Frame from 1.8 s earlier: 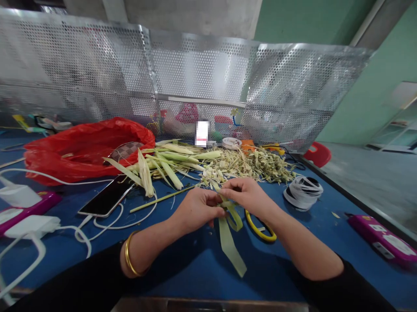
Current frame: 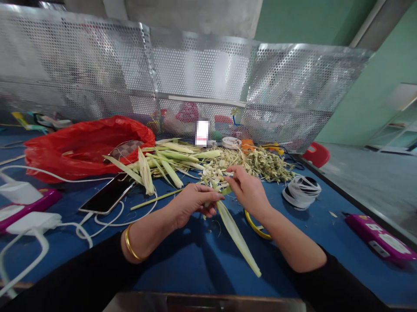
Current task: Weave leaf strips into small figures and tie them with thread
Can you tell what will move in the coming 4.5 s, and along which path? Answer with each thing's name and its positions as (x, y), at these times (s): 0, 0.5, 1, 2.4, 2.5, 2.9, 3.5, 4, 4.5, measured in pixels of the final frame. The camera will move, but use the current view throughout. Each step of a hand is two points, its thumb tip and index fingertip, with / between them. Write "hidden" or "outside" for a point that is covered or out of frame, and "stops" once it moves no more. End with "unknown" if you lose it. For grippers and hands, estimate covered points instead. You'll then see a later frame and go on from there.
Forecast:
woven green leaf strips: (220, 198) (209, 183) (210, 184) (212, 184) (213, 185) (213, 184) (219, 193) (219, 195) (222, 203)
left hand: (226, 197)/(221, 204) (212, 177)/(210, 180) (215, 178)/(213, 184) (216, 183)/(214, 183) (216, 184)/(215, 183) (213, 181)/(211, 183) (221, 194)/(220, 197) (221, 188)/(222, 198) (225, 207)/(223, 217)
right hand: (227, 177)/(227, 173) (234, 197)/(228, 197) (204, 200)/(207, 212) (219, 191)/(223, 200) (220, 191)/(224, 203) (221, 190)/(226, 202) (223, 183)/(227, 191) (230, 175)/(233, 186) (218, 189)/(225, 199)

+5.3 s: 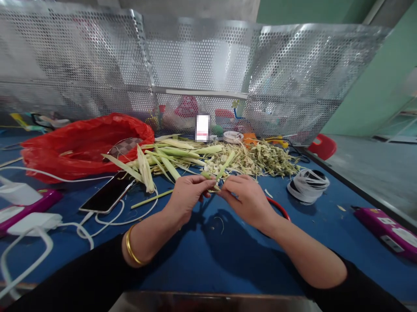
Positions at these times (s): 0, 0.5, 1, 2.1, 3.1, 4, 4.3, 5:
woven green leaf strips: (216, 185) (216, 178) (220, 182) (214, 179) (222, 186) (224, 194) stops
left hand: (219, 181)/(216, 186) (215, 177)/(215, 175) (220, 184)/(219, 178) (215, 176)/(214, 177) (221, 184)/(223, 186) (229, 195)/(226, 201) (228, 188)/(228, 202) (229, 197)/(228, 203)
right hand: (219, 191)/(225, 199) (221, 193)/(218, 189) (211, 204)/(207, 204) (223, 186)/(225, 187) (232, 174)/(236, 184) (228, 178)/(235, 189) (228, 178)/(235, 190) (228, 178)/(230, 187)

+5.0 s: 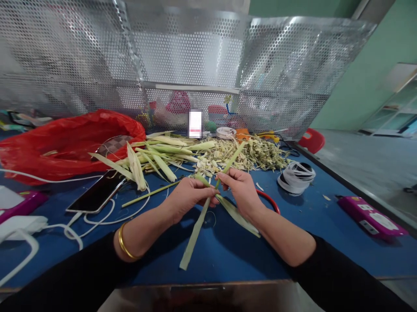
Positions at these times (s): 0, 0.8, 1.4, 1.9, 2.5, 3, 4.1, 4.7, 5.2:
woven green leaf strips: (214, 192) (212, 179) (207, 180) (198, 175) (199, 175) (214, 204) (203, 188) (205, 185) (207, 185)
left hand: (220, 192)/(219, 197) (208, 173)/(208, 174) (211, 176)/(209, 186) (196, 162)/(203, 167) (202, 173)/(203, 170) (224, 207)/(222, 215) (210, 182)/(210, 183) (212, 185)/(213, 180) (209, 182)/(213, 178)
right hand: (219, 173)/(222, 182) (213, 181)/(213, 179) (216, 179)/(216, 183) (206, 192)/(212, 198) (205, 195)/(211, 211) (212, 179)/(214, 186) (210, 194)/(204, 196) (199, 208)/(192, 206) (218, 180)/(219, 183)

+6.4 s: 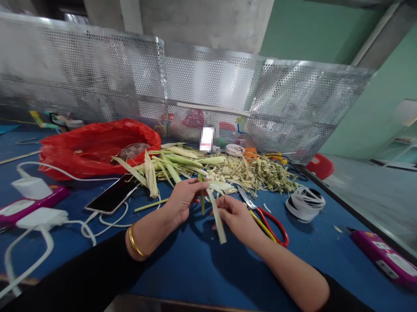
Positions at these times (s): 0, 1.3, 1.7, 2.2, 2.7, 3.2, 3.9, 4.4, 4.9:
woven green leaf strips: (209, 186) (216, 187) (217, 190) (220, 193) (219, 195) (221, 194) (221, 192) (222, 196) (224, 199)
left hand: (212, 185)/(209, 182) (219, 190)/(216, 188) (216, 189)/(215, 189) (222, 194)/(218, 193) (224, 196)/(220, 195) (220, 196)/(221, 194) (221, 195)/(217, 186) (219, 201)/(222, 188) (221, 203)/(225, 191)
right hand: (216, 209)/(214, 208) (226, 193)/(225, 195) (233, 193)/(227, 192) (237, 186)/(232, 187) (238, 185)/(235, 199) (229, 195)/(231, 210) (231, 193)/(227, 194) (230, 196)/(226, 199) (230, 196)/(229, 195)

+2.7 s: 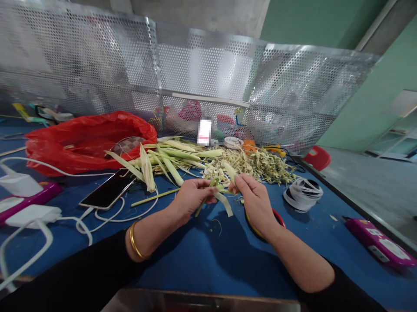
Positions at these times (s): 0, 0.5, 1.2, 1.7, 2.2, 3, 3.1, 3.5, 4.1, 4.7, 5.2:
woven green leaf strips: (218, 188) (219, 187) (219, 185) (221, 189) (222, 192) (228, 202) (228, 205) (229, 207) (232, 216) (228, 201) (218, 189)
left hand: (222, 189)/(218, 188) (218, 189)/(219, 187) (219, 188)/(215, 179) (217, 194)/(220, 181) (219, 196)/(224, 184) (225, 206)/(218, 192) (225, 209)/(217, 196) (231, 213)/(228, 215) (236, 229)/(236, 232) (233, 207)/(232, 214) (225, 193)/(224, 197)
right hand: (236, 177)/(234, 191) (227, 188)/(230, 202) (230, 186)/(225, 187) (229, 189)/(224, 191) (228, 189)/(227, 188) (224, 187)/(226, 198) (223, 193)/(228, 202) (224, 191)/(228, 197) (234, 176)/(238, 184) (229, 178)/(229, 183) (227, 186)/(227, 193)

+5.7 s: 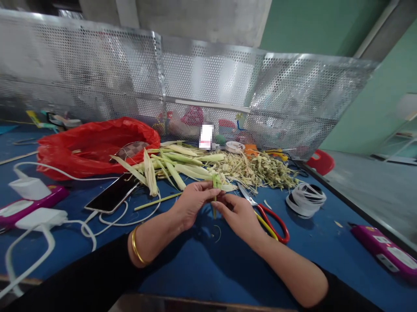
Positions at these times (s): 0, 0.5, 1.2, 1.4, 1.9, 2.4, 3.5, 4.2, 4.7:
woven green leaf strips: (216, 185) (214, 184) (219, 191) (218, 192) (216, 189) (219, 194) (221, 204) (229, 213) (233, 222)
left hand: (226, 190)/(224, 192) (221, 185)/(220, 189) (227, 192)/(222, 202) (228, 191)/(223, 199) (222, 185)/(220, 193) (224, 192)/(217, 196) (228, 200)/(225, 210) (234, 210)/(232, 220) (237, 223)/(238, 229)
right hand: (213, 203)/(217, 211) (215, 204)/(219, 219) (215, 201)/(213, 215) (213, 206)/(213, 220) (221, 195)/(228, 203) (226, 198)/(234, 209) (234, 190)/(228, 194) (232, 190)/(226, 198) (224, 198)/(231, 203)

